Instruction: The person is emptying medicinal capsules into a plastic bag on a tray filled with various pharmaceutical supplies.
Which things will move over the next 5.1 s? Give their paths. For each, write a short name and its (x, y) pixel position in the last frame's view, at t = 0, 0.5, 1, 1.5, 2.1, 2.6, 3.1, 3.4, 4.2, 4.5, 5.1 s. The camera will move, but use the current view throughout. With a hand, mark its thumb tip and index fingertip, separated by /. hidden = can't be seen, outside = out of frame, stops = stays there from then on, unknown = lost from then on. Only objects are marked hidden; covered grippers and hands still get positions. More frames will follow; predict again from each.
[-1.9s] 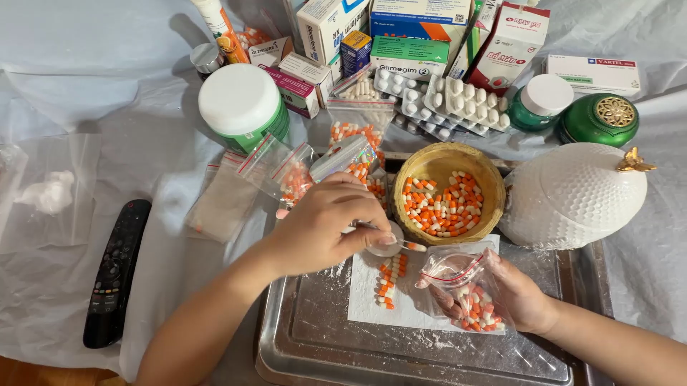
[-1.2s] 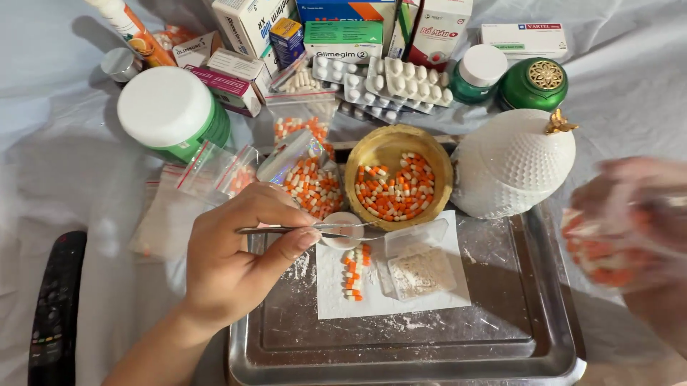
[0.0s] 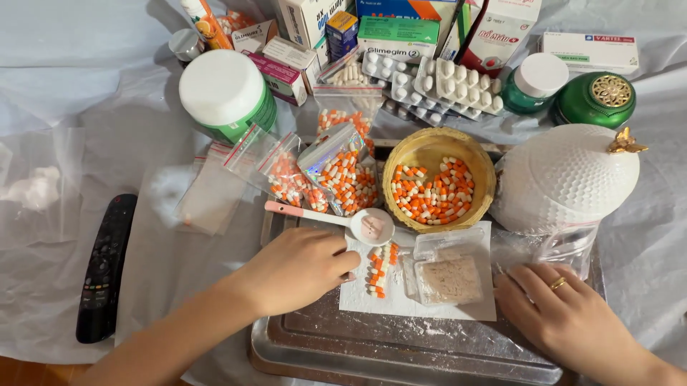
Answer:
orange and white capsule (white body): hidden hidden hidden (418, 287) (434, 296) (441, 286) (443, 283) (448, 276) (453, 286) (452, 292) (458, 283)
orange capsule cap: hidden hidden hidden (413, 287) (434, 299) (440, 288) (441, 285) (446, 277) (452, 286) (450, 291) hidden
left hand: (345, 282)/(339, 270) (367, 262)/(360, 252) (368, 258)/(363, 246) (401, 314)/(397, 302) (415, 334)/(422, 324) (407, 341)/(406, 326) (335, 340)/(329, 320) (345, 340)/(340, 324) (440, 295)/(447, 284) (438, 301)/(442, 290) (359, 252)/(364, 245)
right hand: (518, 308)/(503, 281) (494, 297)/(487, 270) (462, 313)/(468, 295) (452, 308)/(441, 274) (445, 305)/(442, 292) (453, 302)/(448, 288) (452, 295)/(451, 289) (461, 289)/(459, 281) (463, 294)/(464, 287) (462, 300)/(468, 293) (469, 292)/(475, 283)

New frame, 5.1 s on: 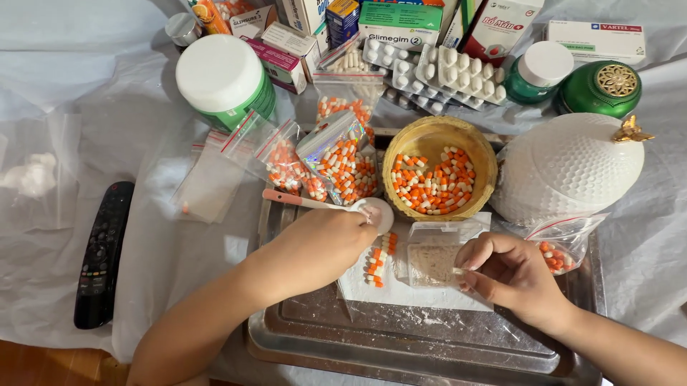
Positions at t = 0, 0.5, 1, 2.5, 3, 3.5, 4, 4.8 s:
metal tweezers: (346, 303) (346, 303) (385, 336) (410, 255) (405, 259) (406, 262) (418, 268) (436, 279)
orange and white capsule (white body): (458, 271) (460, 273) (464, 257) (460, 256) (462, 254) (459, 261) (458, 270) (459, 274)
left hand: (359, 241)/(363, 234) (344, 274)/(347, 268) (362, 331)/(376, 320) (416, 262)/(402, 257) (416, 268)/(405, 263) (412, 270)/(403, 264) (414, 278)/(403, 272) (422, 310)/(420, 306)
right hand: (468, 281)/(475, 272) (473, 281)/(478, 270) (472, 269)/(478, 263) (473, 262)/(478, 255) (475, 261)/(477, 255) (471, 267)/(475, 262) (471, 279)/(477, 272) (470, 289)/(465, 270)

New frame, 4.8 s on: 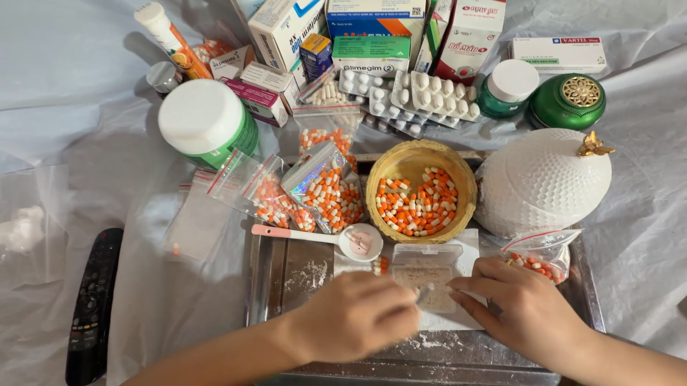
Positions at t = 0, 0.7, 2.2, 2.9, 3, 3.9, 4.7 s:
metal tweezers: (421, 295) (388, 271) (390, 277) (385, 276) (387, 276) (402, 281) (387, 284)
orange and white capsule (white body): (449, 286) (440, 277) (440, 277) (437, 279) stops
left hand: (410, 327)/(406, 323) (390, 279)/(381, 275) (384, 288)/(383, 282) (388, 281)/(380, 278) (387, 285)/(381, 281) (386, 304)/(391, 298) (388, 297)/(385, 293)
right hand: (460, 301)/(453, 282) (449, 291)/(447, 275) (450, 289)/(445, 275) (446, 292)/(441, 271) (445, 292)/(441, 271) (443, 292)/(440, 279) (443, 292)/(442, 277)

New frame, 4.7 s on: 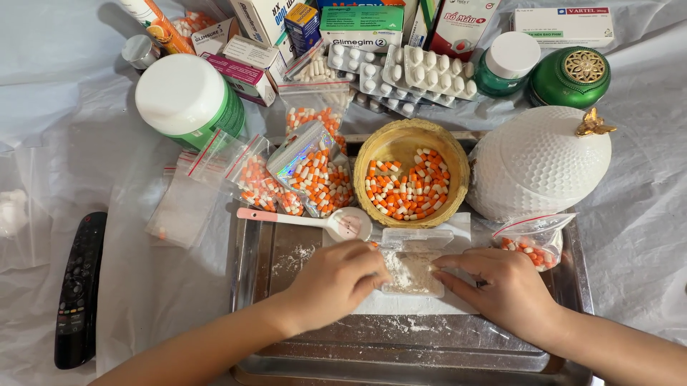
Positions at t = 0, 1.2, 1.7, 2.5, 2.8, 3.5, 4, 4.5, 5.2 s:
metal tweezers: (383, 271) (388, 265) (392, 268) (383, 262) (380, 260) (388, 267) (415, 280) (377, 265) (382, 262)
left hand: (384, 284)/(381, 281) (386, 271)/(376, 268) (386, 277)/(377, 271) (377, 272)/(373, 267) (379, 265)/(365, 258) (388, 272)/(377, 268) (398, 309)/(391, 314) (372, 270)/(357, 265) (384, 267)/(369, 260)

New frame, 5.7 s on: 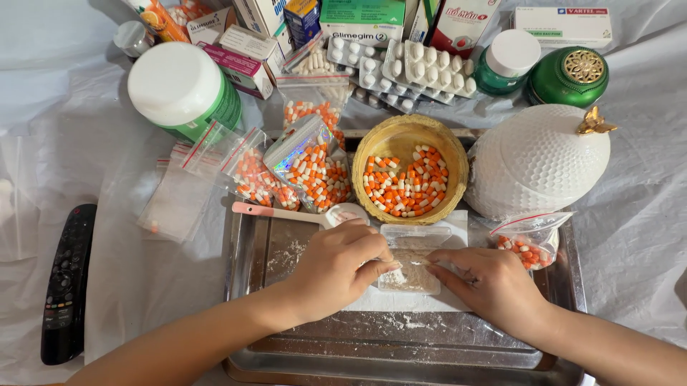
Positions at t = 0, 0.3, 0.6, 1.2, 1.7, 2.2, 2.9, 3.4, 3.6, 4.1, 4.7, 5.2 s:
metal tweezers: (393, 262) (396, 262) (411, 271) (405, 281) (383, 264) (380, 262) (385, 257) (386, 258) (389, 259) (411, 272) (382, 256) (382, 255)
left hand: (394, 268)/(378, 262) (393, 270)/(376, 263) (395, 296)/(389, 293) (403, 284)/(389, 275) (383, 266)/(372, 259) (367, 282)/(370, 269) (386, 262)/(373, 257) (384, 264)/(373, 259) (387, 264)/(373, 260) (398, 297)/(389, 295) (380, 261)/(366, 255) (379, 263)/(367, 258)

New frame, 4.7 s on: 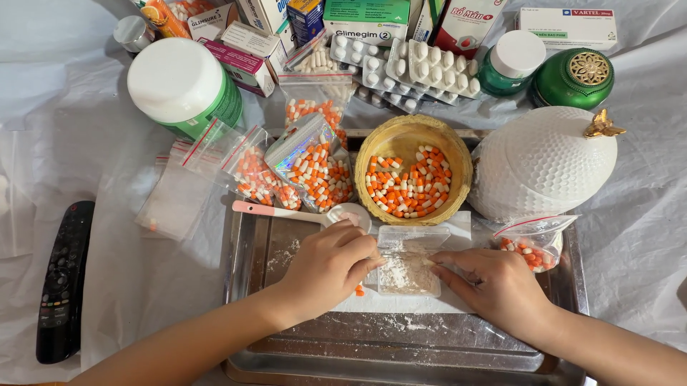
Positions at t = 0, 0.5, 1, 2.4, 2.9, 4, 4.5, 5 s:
metal tweezers: (381, 257) (381, 257) (392, 265) (388, 262) (385, 259) (408, 279) (388, 294) (389, 295)
left hand: (380, 263)/(366, 256) (379, 265)/(366, 260) (389, 271)/(377, 266) (386, 270)/(377, 262) (382, 265)/(371, 260) (395, 302)/(387, 300) (372, 350)/(371, 327) (373, 351)/(368, 333)

